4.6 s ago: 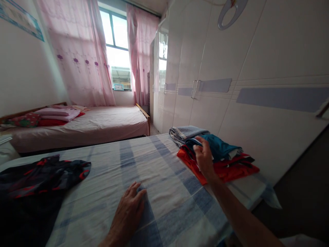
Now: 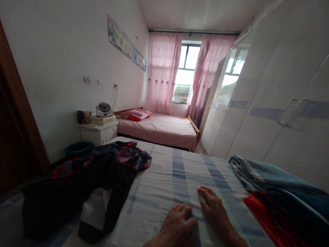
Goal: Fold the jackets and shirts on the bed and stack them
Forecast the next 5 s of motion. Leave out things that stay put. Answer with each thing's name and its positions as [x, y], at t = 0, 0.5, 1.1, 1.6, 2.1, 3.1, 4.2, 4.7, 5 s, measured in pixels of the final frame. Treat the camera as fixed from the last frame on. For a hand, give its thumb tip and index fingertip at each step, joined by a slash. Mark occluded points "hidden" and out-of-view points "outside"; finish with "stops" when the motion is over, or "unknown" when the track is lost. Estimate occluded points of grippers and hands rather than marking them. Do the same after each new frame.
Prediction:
black and grey jacket with red print: [90, 182] [90, 182] [90, 182] [90, 182] [99, 181] [126, 204] [140, 210] [142, 197] [156, 215]
left hand: [194, 236]/[195, 226] [195, 230]/[192, 222] [197, 235]/[192, 226] [127, 168]/[130, 162] [109, 158]/[113, 158] [117, 161]/[107, 151] [122, 216]/[124, 192] [96, 186]/[98, 184] [102, 226]/[116, 212]
right hand: [202, 197]/[197, 191] [202, 197]/[197, 191] [201, 197]/[197, 191] [201, 197]/[198, 192] [201, 197]/[198, 192] [201, 198]/[197, 192] [175, 192]/[176, 177] [247, 170]/[241, 167] [255, 195]/[256, 187]

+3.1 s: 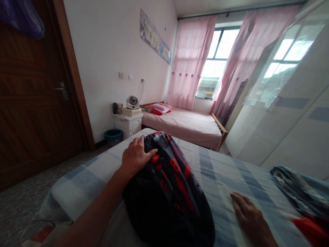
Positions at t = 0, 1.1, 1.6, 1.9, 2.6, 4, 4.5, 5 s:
black and grey jacket with red print: [167, 189] [178, 198] [183, 187] [193, 207] [194, 202] [180, 181] [185, 180] [190, 192]
left hand: [157, 151]/[147, 140] [162, 198]/[162, 179] [143, 168]/[144, 167] [151, 201]/[162, 193] [167, 219]/[176, 202] [156, 152]/[153, 151] [160, 154]/[157, 154] [164, 167]/[161, 171]
right hand: [234, 203]/[229, 196] [213, 191]/[212, 176] [315, 188]/[302, 182] [323, 221]/[322, 212] outside [221, 171]/[222, 172] [271, 173]/[266, 165] outside/[195, 237]

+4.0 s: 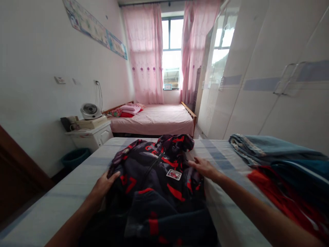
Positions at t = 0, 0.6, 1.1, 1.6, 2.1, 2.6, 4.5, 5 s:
black and grey jacket with red print: [152, 189] [154, 188] [162, 198] [181, 201] [177, 180] [172, 177] hidden [184, 206]
left hand: [119, 167]/[117, 167] [116, 173]/[117, 171] [125, 186]/[127, 188] [81, 188]/[80, 194] [139, 158]/[138, 155] [143, 147]/[145, 149] unknown
right hand: [190, 159]/[192, 160] [226, 146]/[222, 139] outside [273, 238]/[258, 230] [210, 149]/[210, 146] [206, 155]/[203, 156] unknown

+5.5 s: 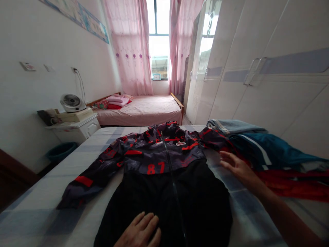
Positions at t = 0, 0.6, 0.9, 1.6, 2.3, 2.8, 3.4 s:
black and grey jacket with red print: [167, 175] [164, 175] [168, 175] [170, 179] [167, 170] [164, 172] [162, 158]
left hand: [157, 234]/[161, 231] [138, 161]/[136, 168] [129, 191]/[144, 178] outside/[114, 231] [112, 149]/[109, 149] unknown
right hand: [223, 159]/[222, 151] [216, 187]/[211, 169] [254, 169]/[245, 155] [265, 231]/[250, 213] [201, 138]/[201, 133] [194, 132]/[194, 130] [190, 120]/[191, 119]

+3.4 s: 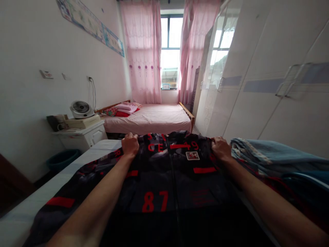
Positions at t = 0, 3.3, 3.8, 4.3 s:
black and grey jacket with red print: [172, 196] [174, 188] [181, 185] [188, 185]
left hand: [139, 139]/[139, 137] [196, 156]/[196, 157] [203, 145]/[199, 144] [204, 145]/[200, 144]
right hand: [211, 141]/[211, 139] [206, 187]/[197, 176] unknown

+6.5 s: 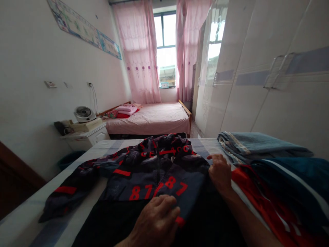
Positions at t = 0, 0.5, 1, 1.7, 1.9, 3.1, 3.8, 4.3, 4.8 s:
black and grey jacket with red print: [154, 192] [158, 190] [152, 191] [153, 191] [146, 194] [151, 201] [152, 205] [156, 202] [157, 194]
left hand: [175, 221]/[182, 211] [136, 193]/[142, 184] [57, 185]/[62, 180] [119, 212]/[133, 198] [99, 204]/[112, 189] [127, 186]/[128, 182] [144, 205]/[148, 195] [131, 192]/[134, 179] [156, 180]/[161, 175]
right hand: [215, 163]/[208, 159] [181, 180]/[178, 171] [181, 180]/[178, 171] [181, 178]/[179, 169] [166, 183]/[166, 172] [179, 191]/[176, 191] [181, 175]/[176, 174] [192, 187]/[188, 187] [196, 168]/[186, 164]

